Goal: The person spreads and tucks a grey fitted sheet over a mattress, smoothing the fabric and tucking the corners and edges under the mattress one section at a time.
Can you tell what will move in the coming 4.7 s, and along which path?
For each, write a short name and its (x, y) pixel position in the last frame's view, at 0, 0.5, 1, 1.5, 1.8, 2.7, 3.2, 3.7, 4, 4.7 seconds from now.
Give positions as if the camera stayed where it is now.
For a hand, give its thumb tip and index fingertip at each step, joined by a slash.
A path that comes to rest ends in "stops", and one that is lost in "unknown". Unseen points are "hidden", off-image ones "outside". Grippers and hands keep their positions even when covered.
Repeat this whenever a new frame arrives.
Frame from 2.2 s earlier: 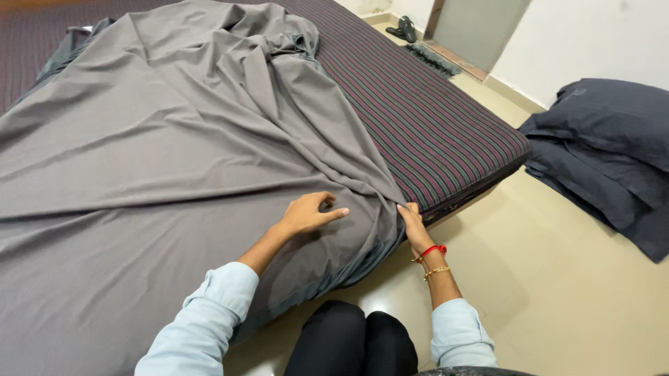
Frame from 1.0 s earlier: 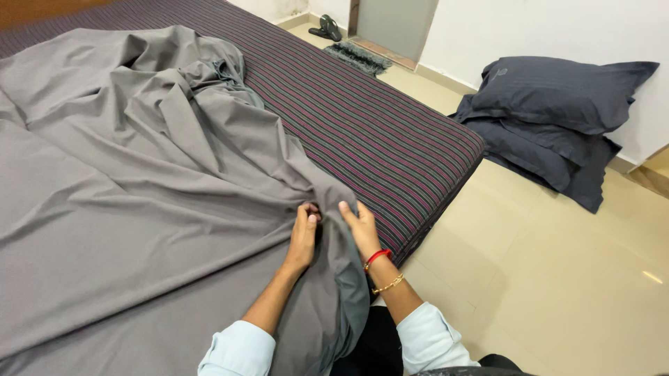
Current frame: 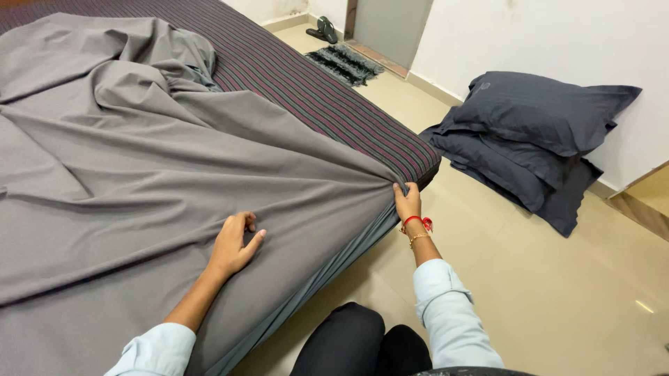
grey fitted sheet: (146, 172) (182, 155) (223, 156) (209, 158) (194, 165) (205, 155) (180, 148) (173, 155) (175, 148) (173, 163)
left hand: (263, 232)/(254, 217) (301, 196)/(294, 177) (323, 215)/(316, 189) (334, 203)/(329, 176) (335, 202)/(332, 175) (335, 203)/(332, 172) (334, 203)/(330, 173) (328, 202)/(326, 176) (331, 199)/(325, 178) (323, 199)/(319, 174)
right hand: (395, 184)/(403, 186) (392, 168)/(390, 169) (456, 158)/(454, 157) (444, 149)/(449, 155) (424, 188)/(423, 190) (424, 202)/(420, 197) (436, 172)/(445, 165) (403, 120)/(414, 120) (378, 141)/(398, 116) (396, 163)/(410, 143)

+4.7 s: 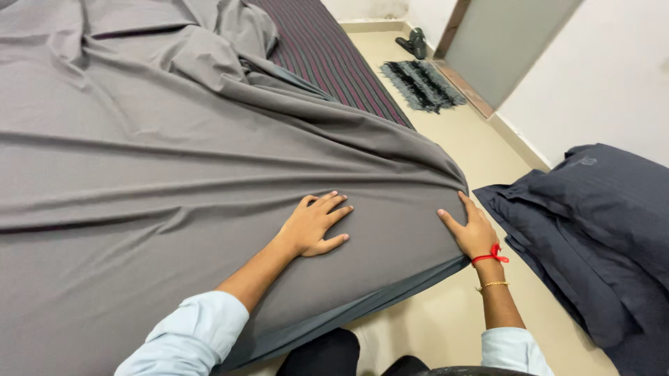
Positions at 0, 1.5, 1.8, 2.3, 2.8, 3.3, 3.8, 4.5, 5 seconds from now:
grey fitted sheet: (204, 157) (126, 211) (138, 207) (130, 214) (131, 207) (131, 220) (148, 210) (123, 213) (128, 212)
left hand: (345, 238)/(349, 208) (71, 367)/(60, 354) (60, 358)/(48, 357) outside outside outside outside outside/(130, 368) (123, 371)/(135, 366)
right hand: (439, 214)/(462, 194) (346, 287)/(342, 277) (346, 293)/(340, 284) (290, 315)/(290, 311) (271, 318)/(274, 318) (286, 347)/(285, 351) (273, 327)/(272, 330) (262, 343)/(249, 331) (254, 313)/(246, 311)

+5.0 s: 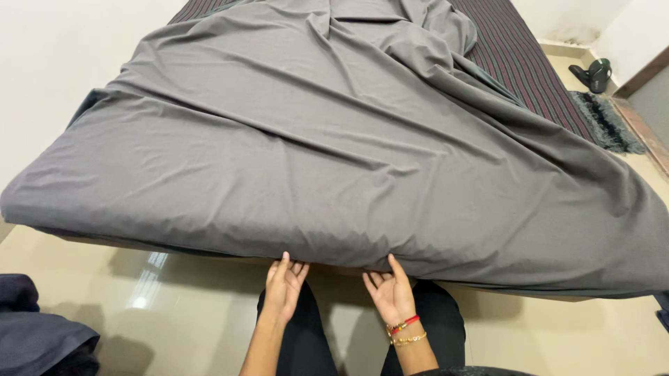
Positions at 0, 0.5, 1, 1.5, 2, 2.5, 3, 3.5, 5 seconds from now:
grey fitted sheet: (329, 141) (333, 146) (325, 140) (316, 152) (338, 146) (329, 142) (339, 145) (356, 145) (377, 149)
left hand: (286, 255)/(290, 256) (236, 258)/(224, 246) (195, 268)/(185, 265) (174, 251)/(173, 249) (186, 241)/(174, 248) (338, 282)/(338, 270) (346, 264)/(343, 264) (382, 286)/(377, 271) (487, 298)/(529, 286)
right hand: (391, 260)/(379, 257) (362, 277)/(364, 275) (352, 280)/(344, 277) (286, 264)/(285, 267) (355, 289)/(352, 284) (440, 292)/(428, 279) (461, 290)/(455, 286) (518, 298)/(507, 282) (571, 313)/(566, 310)

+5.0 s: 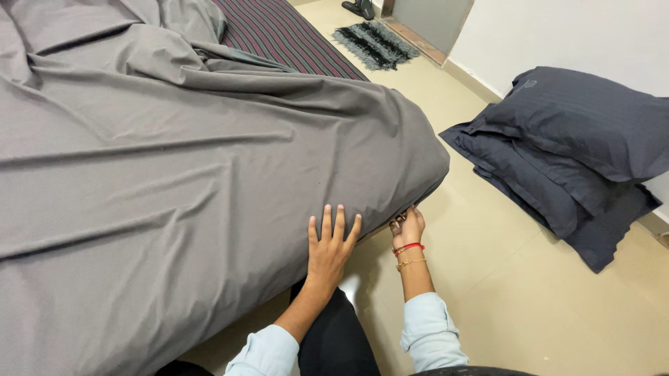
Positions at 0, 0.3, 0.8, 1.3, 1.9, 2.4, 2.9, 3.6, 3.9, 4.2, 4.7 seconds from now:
grey fitted sheet: (183, 167) (179, 164) (178, 170) (114, 191) (75, 213) (66, 215) (4, 217) outside outside outside outside
left hand: (339, 243)/(357, 215) (337, 239)/(358, 213) (338, 234)/(354, 213) (316, 266)/(312, 233) (26, 354)/outside outside outside outside outside outside outside
right hand: (409, 204)/(406, 203) (404, 214)/(406, 217) (413, 187)/(396, 184) (373, 210)/(390, 184) (247, 259)/(250, 216) (77, 328)/(66, 275) outside outside outside outside outside

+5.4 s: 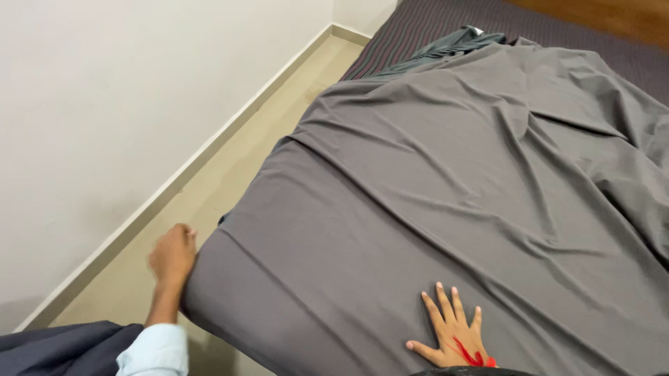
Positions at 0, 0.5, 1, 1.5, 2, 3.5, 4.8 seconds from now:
grey fitted sheet: (455, 204) (495, 243) (533, 280) (625, 373) (619, 359) (619, 331) (544, 291)
left hand: (192, 234)/(187, 236) (186, 289)/(173, 301) (295, 337)/(290, 339) outside outside outside (316, 351)/(314, 352)
right hand: (409, 346)/(427, 295) outside/(465, 374) outside outside outside outside outside

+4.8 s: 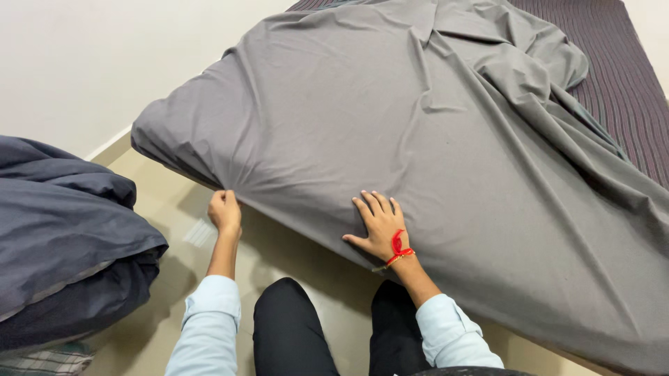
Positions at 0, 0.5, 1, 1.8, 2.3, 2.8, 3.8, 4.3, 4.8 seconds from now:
grey fitted sheet: (413, 157) (414, 158) (396, 132) (375, 119) (397, 131) (409, 150) (440, 149) stops
left hand: (233, 191)/(234, 196) (225, 186)/(225, 197) (178, 162)/(170, 170) (144, 164)/(143, 168) (193, 183)/(189, 193) (248, 199)/(236, 197) (363, 230)/(365, 201) (365, 235)/(371, 201) (392, 223)/(381, 198)
right hand: (345, 237)/(356, 197) (344, 246)/(354, 203) (285, 201)/(294, 156) (273, 183)/(285, 152) (326, 240)/(339, 182) (404, 262)/(419, 209) (439, 246)/(444, 250) (535, 278)/(543, 284) (594, 298)/(613, 309)

